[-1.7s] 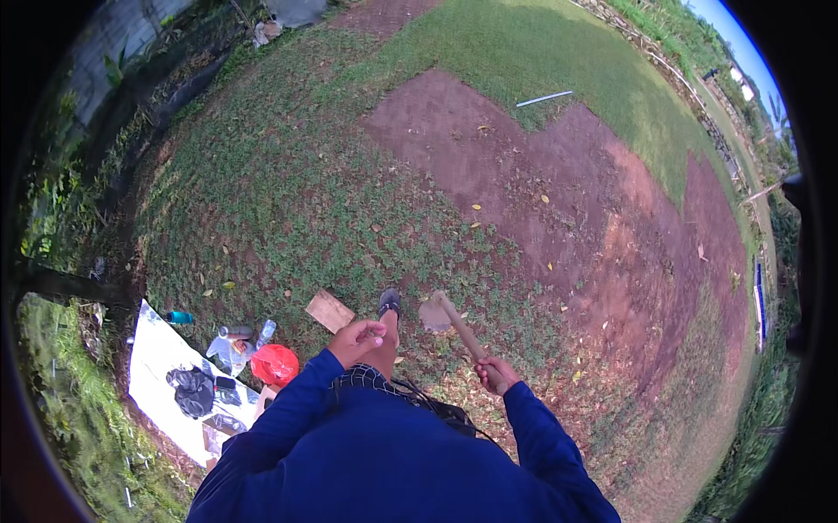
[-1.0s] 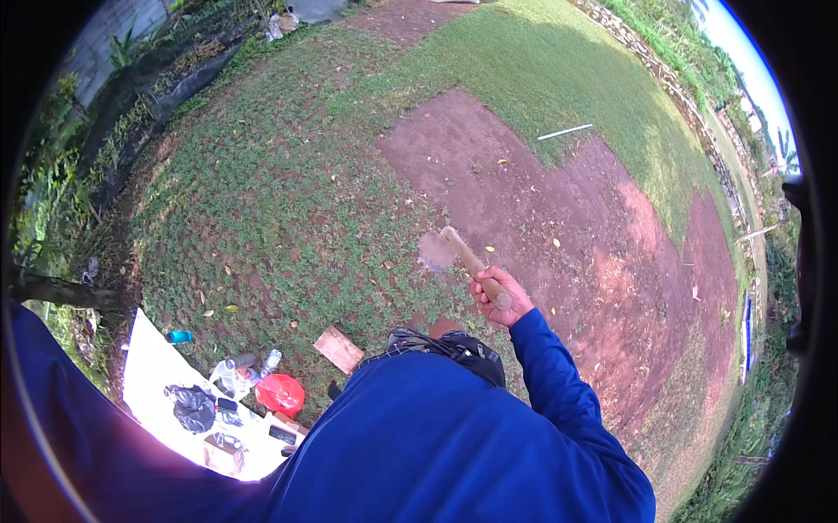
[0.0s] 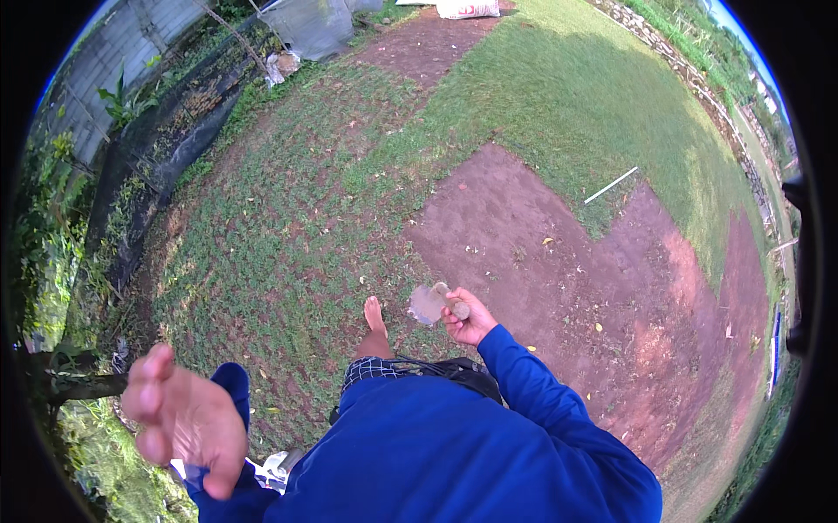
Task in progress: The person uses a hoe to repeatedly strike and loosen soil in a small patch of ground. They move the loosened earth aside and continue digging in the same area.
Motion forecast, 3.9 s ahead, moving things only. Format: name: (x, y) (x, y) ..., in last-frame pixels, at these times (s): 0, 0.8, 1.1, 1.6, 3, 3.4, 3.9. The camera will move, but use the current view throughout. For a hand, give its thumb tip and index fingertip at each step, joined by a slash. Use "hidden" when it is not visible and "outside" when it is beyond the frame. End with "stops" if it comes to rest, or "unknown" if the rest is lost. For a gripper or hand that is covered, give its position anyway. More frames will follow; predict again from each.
wooden-handled hoe: (439, 302) (397, 162) (378, 128) (393, 122) (417, 200) (422, 192) (422, 191)
left hand: (238, 495)/(169, 418) (389, 146)/(395, 152) (366, 118)/(366, 125) (378, 109)/(374, 115) (327, 141)/(325, 150) (317, 104)/(319, 110) (339, 95)/(340, 97)
right hand: (452, 293)/(448, 304) (405, 158)/(400, 183) (386, 160)/(385, 182) (342, 164)/(332, 180) (411, 186)/(416, 188) (419, 182)/(427, 183) (340, 101)/(342, 102)

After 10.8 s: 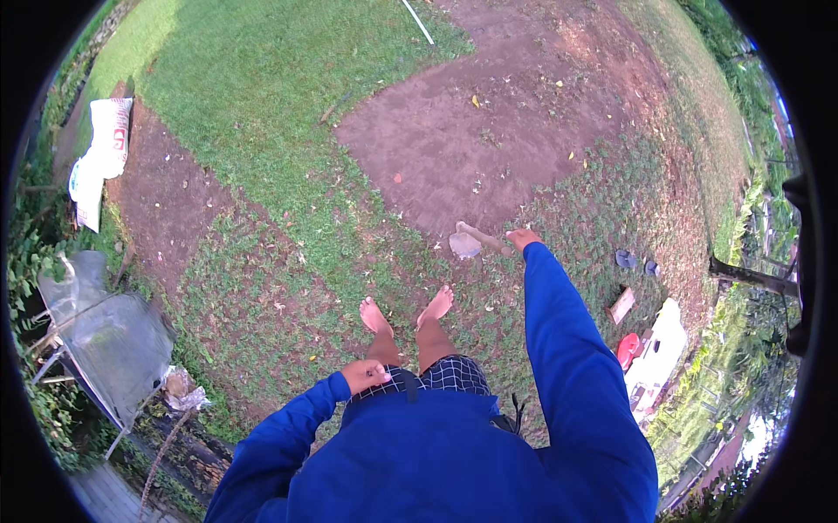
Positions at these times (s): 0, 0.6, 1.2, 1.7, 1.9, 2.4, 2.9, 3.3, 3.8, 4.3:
wooden-handled hoe: (477, 237) (446, 249) (414, 244) (405, 248) (417, 241) (415, 262) (425, 244) (436, 268) (414, 291) (446, 218)
left hand: (394, 365)/(393, 364) (460, 319)/(457, 310) (421, 320)/(415, 323) (410, 333)/(408, 331) (414, 334)/(412, 331) (420, 373)/(418, 370) (432, 341)/(429, 342) (426, 383)/(423, 384) (413, 401)/(412, 399) (422, 324)/(422, 319)
right hand: (507, 242)/(512, 241) (438, 274)/(438, 274) (409, 247)/(411, 249) (405, 263)/(407, 263) (415, 254)/(419, 254) (412, 288)/(414, 289) (422, 263)/(425, 265) (428, 293)/(434, 290) (411, 318)/(416, 315) (436, 234)/(441, 232)

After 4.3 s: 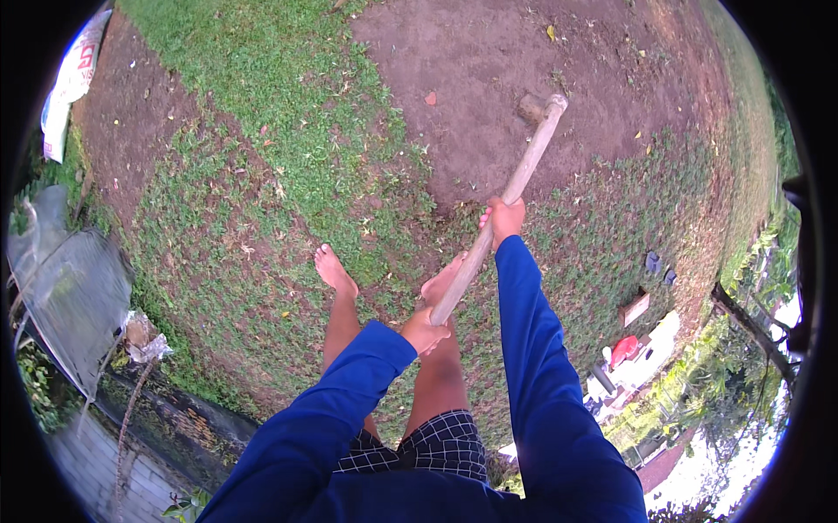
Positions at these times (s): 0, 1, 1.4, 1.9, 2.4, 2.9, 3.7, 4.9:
wooden-handled hoe: (516, 186) (440, 256) (475, 148) (447, 169) (443, 233) (424, 244) (471, 258) (397, 276)
left hand: (444, 330)/(444, 320) (420, 419)/(422, 411) (408, 300)/(410, 290) (406, 332)/(409, 321) (411, 399)/(412, 389) (414, 383)/(417, 374) (431, 420)/(430, 415) (392, 420)/(395, 414)
right hand: (490, 202)/(497, 201) (424, 284)/(431, 280) (450, 165)/(457, 165) (422, 194)/(432, 191) (415, 265)/(427, 257) (408, 262)/(411, 266) (445, 287)/(456, 278) (386, 301)/(389, 305)

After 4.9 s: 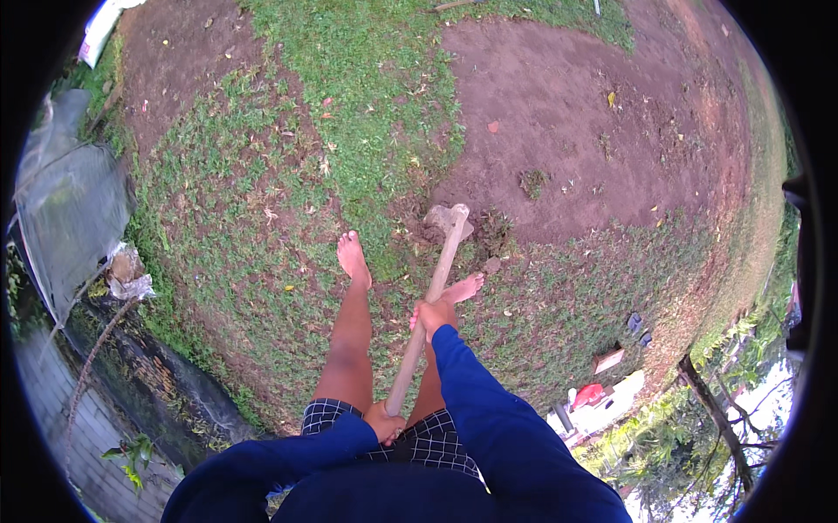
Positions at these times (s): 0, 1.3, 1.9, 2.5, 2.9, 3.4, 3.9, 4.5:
wooden-handled hoe: (436, 284) (453, 200) (532, 117) (498, 116) (479, 195) (446, 114) (444, 113) (450, 79)
left hand: (402, 416)/(404, 410) (428, 315)/(428, 308) (450, 241)/(447, 235) (428, 220)/(426, 216) (395, 360)/(399, 349) (393, 208)/(389, 209) (408, 213)/(406, 211) (408, 172)/(409, 176)
right hand: (419, 304)/(421, 308) (442, 215)/(441, 218) (495, 132)/(499, 135) (475, 127)/(474, 131) (444, 221)/(449, 222) (427, 133)/(426, 137) (439, 125)/(439, 128) (442, 94)/(443, 96)

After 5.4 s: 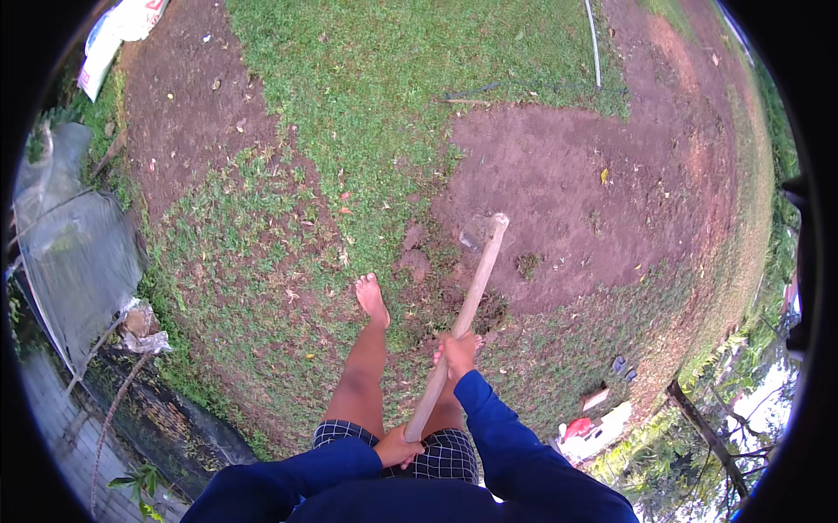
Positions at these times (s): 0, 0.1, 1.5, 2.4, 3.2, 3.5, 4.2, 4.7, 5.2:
wooden-handled hoe: (471, 303) (502, 281) (459, 312) (523, 298) (430, 301) (471, 252) (491, 311) (449, 277) (477, 326)
left hand: (423, 441)/(425, 430) (424, 414)/(426, 403) (441, 435)/(441, 437) (474, 413)/(470, 406) (416, 400)/(413, 383) (413, 370)/(414, 357) (432, 433)/(436, 417) (435, 380)/(436, 371) (439, 445)/(441, 438)
right hand: (445, 329)/(452, 326) (464, 311)/(476, 306) (441, 347)/(451, 340) (495, 318)/(504, 312) (418, 304)/(420, 307) (446, 266)/(447, 270) (461, 334)/(468, 332) (433, 291)/(434, 296) (452, 353)/(460, 348)

